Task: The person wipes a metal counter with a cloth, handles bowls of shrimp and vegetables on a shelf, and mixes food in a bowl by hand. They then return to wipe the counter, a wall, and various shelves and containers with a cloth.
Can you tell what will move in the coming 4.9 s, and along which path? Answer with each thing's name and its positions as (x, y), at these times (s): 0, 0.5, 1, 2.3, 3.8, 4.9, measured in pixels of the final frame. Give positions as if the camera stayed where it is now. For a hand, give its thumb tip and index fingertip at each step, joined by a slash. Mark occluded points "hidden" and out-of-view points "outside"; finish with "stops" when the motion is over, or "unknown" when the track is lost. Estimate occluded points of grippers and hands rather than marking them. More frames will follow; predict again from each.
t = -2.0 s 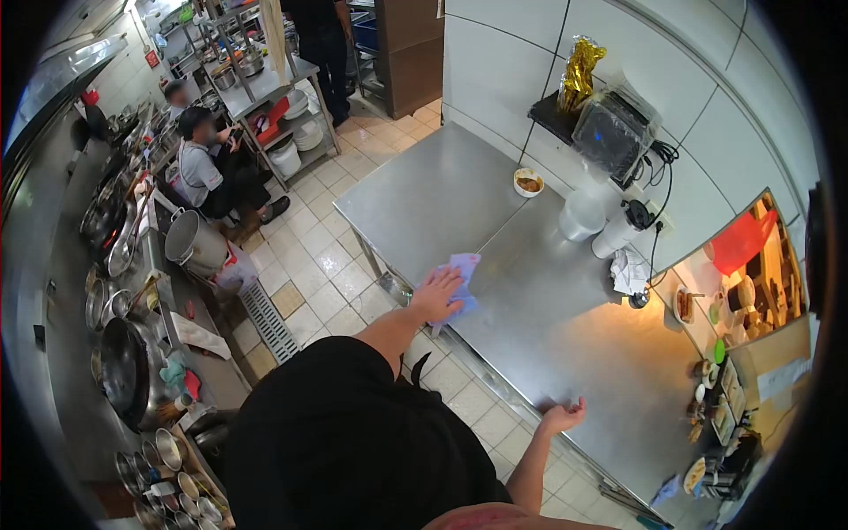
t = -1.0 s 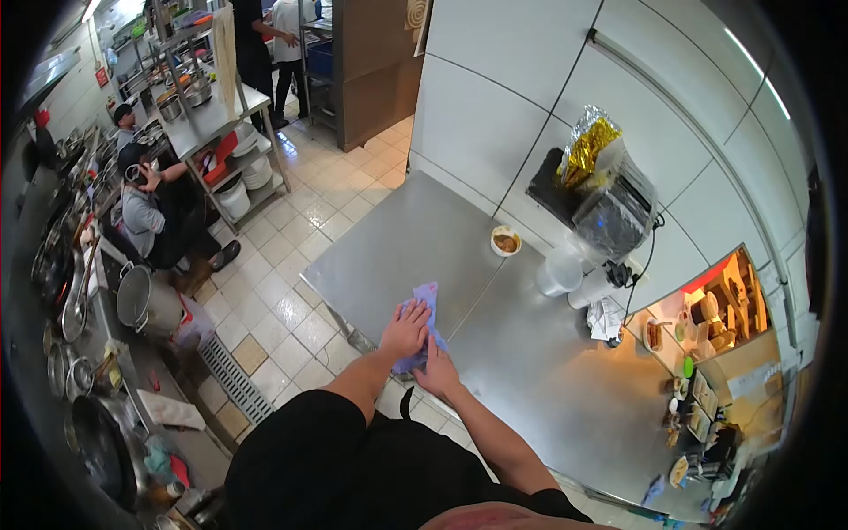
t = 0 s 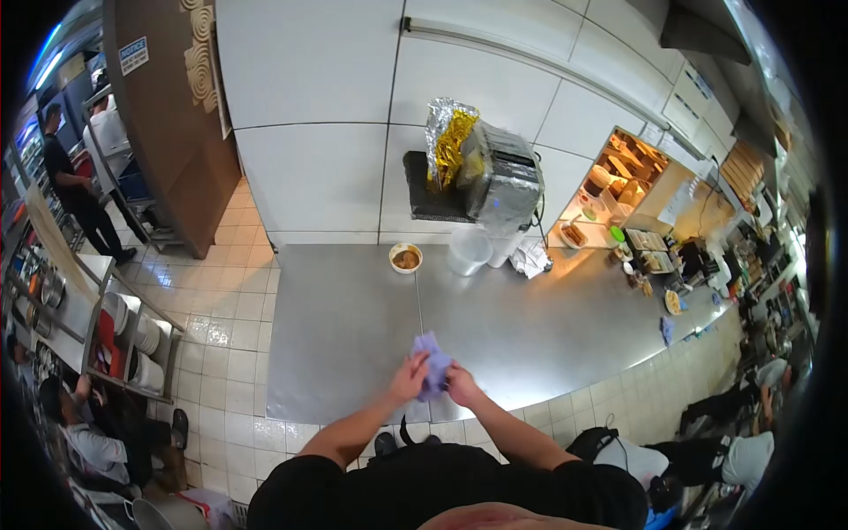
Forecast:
purple cloth: (431, 367) (442, 369) (366, 347) hidden hidden hidden
left hand: (424, 367)/(424, 356) (307, 398)/(314, 400) (263, 481)/(271, 492) (138, 366)/(140, 367) (120, 254)/(121, 259) (51, 256)/(50, 260)
right hand: (444, 368)/(437, 363) (447, 350)/(431, 353) (366, 342)/(381, 326) (166, 243)/(172, 245) (171, 195)/(174, 198) (103, 210)/(106, 211)

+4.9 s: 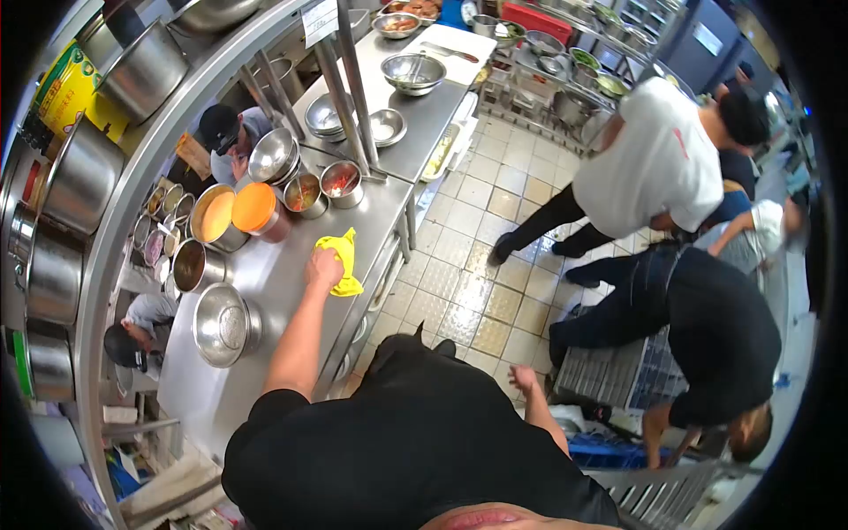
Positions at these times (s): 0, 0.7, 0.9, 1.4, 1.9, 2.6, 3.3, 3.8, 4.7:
left hand: (336, 257)/(334, 247) (409, 146)/(401, 154) (442, 111)/(437, 113) (463, 46)/(461, 48) (513, 58)/(512, 55) outside (559, 0)/outside outside outside
right hand: (510, 367)/(508, 370) (548, 279)/(549, 285) (550, 275)/(553, 279) (582, 166)/(582, 172) (561, 110)/(561, 114) (590, 108)/(589, 113) (579, 12)/(579, 10) (568, 1)/(572, 2) outside

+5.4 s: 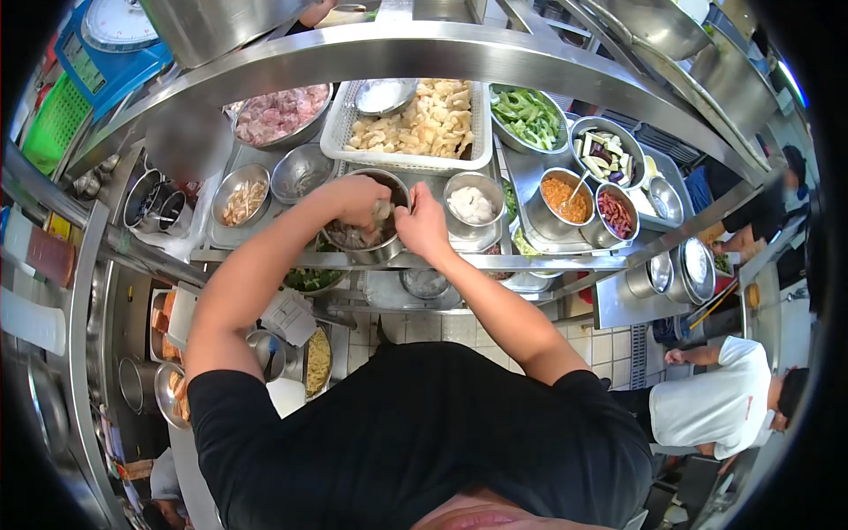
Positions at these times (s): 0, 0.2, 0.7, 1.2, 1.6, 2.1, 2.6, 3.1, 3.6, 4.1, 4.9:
left hand: (363, 230)/(381, 204) (350, 237)/(386, 201) (381, 213)/(394, 188) (374, 226)/(373, 199) (369, 214)/(379, 192) (372, 197)/(375, 177) (369, 203)/(376, 194) (376, 200)/(383, 196) (285, 366)/(283, 362) (331, 521)/(331, 521) outside
right hand: (402, 207)/(413, 203) (403, 203)/(415, 198) (406, 200)/(417, 194) (406, 199)/(416, 194) (407, 204)/(425, 193) (427, 270)/(420, 221) (378, 247)/(400, 222) (415, 242)/(430, 206) (513, 362)/(517, 362) (487, 319)/(489, 317) (403, 419)/(407, 414)

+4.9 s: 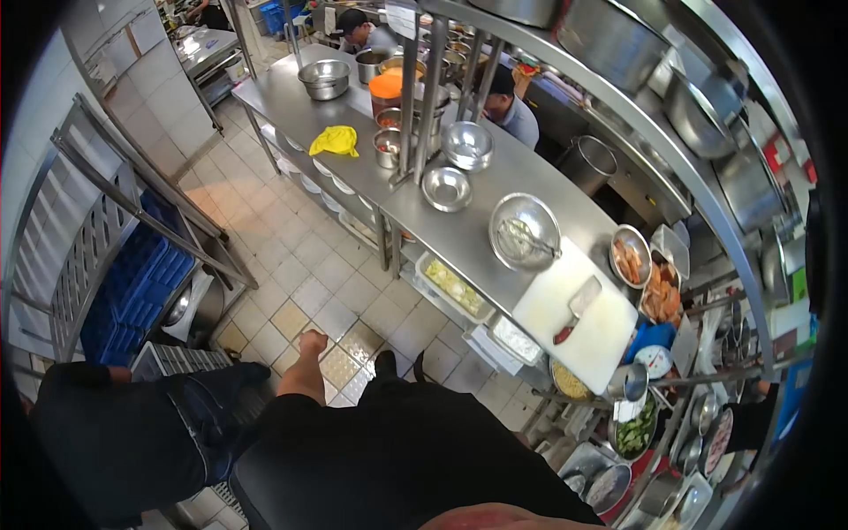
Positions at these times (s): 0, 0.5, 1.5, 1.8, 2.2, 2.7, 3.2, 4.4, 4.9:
small steel cup of chopped red chili: (390, 147) (390, 147) (390, 147) (390, 147) (390, 147) (381, 147) (373, 146) (388, 148) (388, 148)
left hand: (326, 336)/(317, 336) (353, 242)/(342, 229) (351, 140)/(339, 139) (349, 140)/(339, 141) (368, 143)/(374, 137) (375, 159)/(369, 153) (369, 161)/(363, 154) outside outside
right hand: (500, 432)/(498, 435) (514, 357)/(511, 361) (454, 387)/(457, 390) (448, 379)/(450, 384) (458, 317)/(459, 323) (437, 302)/(445, 305) (456, 292)/(464, 292) (481, 298)/(489, 298) (473, 324)/(481, 326)

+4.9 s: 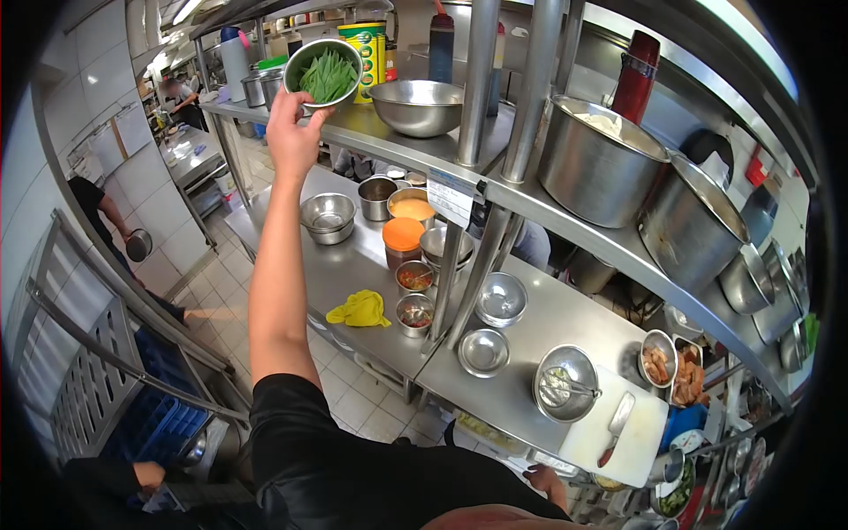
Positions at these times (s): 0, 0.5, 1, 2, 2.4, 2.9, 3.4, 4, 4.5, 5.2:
steel pot of green stalks: (323, 74) (347, 96) stops
steel pot of red pepper chunks: (307, 93) (307, 93) (307, 93) (280, 80) (297, 88) (305, 93) stops
steel pot of red pepper strips: (273, 87) (273, 87) (273, 87) (273, 87) (273, 87) (283, 87) (249, 116) (261, 89) (273, 92) (273, 92)
small steel pot of shallots: (254, 90) (254, 90) (254, 90) (254, 90) (254, 90) (254, 90) (254, 90) (254, 90) (254, 90) (236, 87)
left hand: (330, 106)/(310, 99) (348, 93)/(329, 71) (396, 139)/(391, 121) (283, 107)/(267, 100) (281, 102)/(268, 91) (269, 94)/(259, 87) (228, 137)/(221, 128) (246, 101)/(237, 99) (255, 90)/(246, 78) (238, 106)/(227, 103)
right hand: (523, 473)/(529, 469) (526, 465)/(531, 459) (513, 472)/(520, 468) (474, 398)/(473, 401) (424, 367)/(425, 371) (413, 360)/(414, 366) (418, 360)/(419, 366) (424, 366)/(426, 372) (429, 371)/(431, 377) (440, 385)/(443, 392)

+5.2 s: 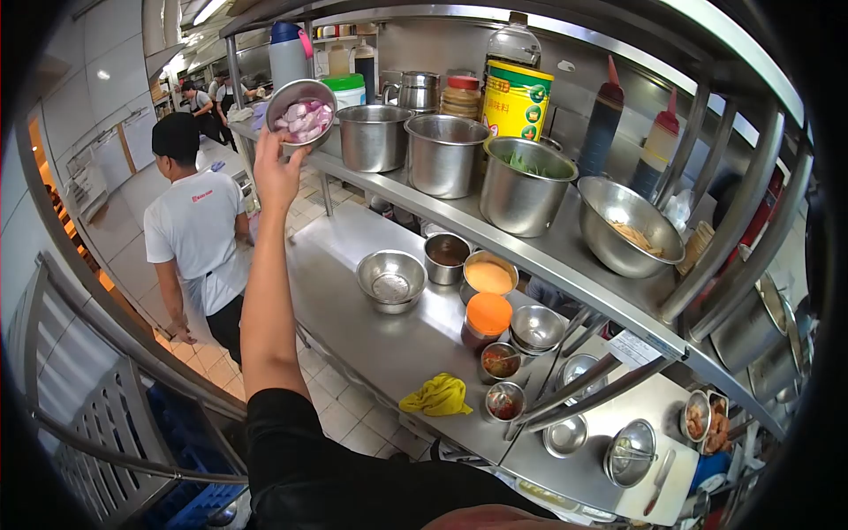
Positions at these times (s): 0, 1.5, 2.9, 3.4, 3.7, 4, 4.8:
left hand: (308, 147)/(289, 140) (529, 495)/(557, 471) outside outside outside outside outside
right hand: (519, 465)/(518, 470) outside unknown

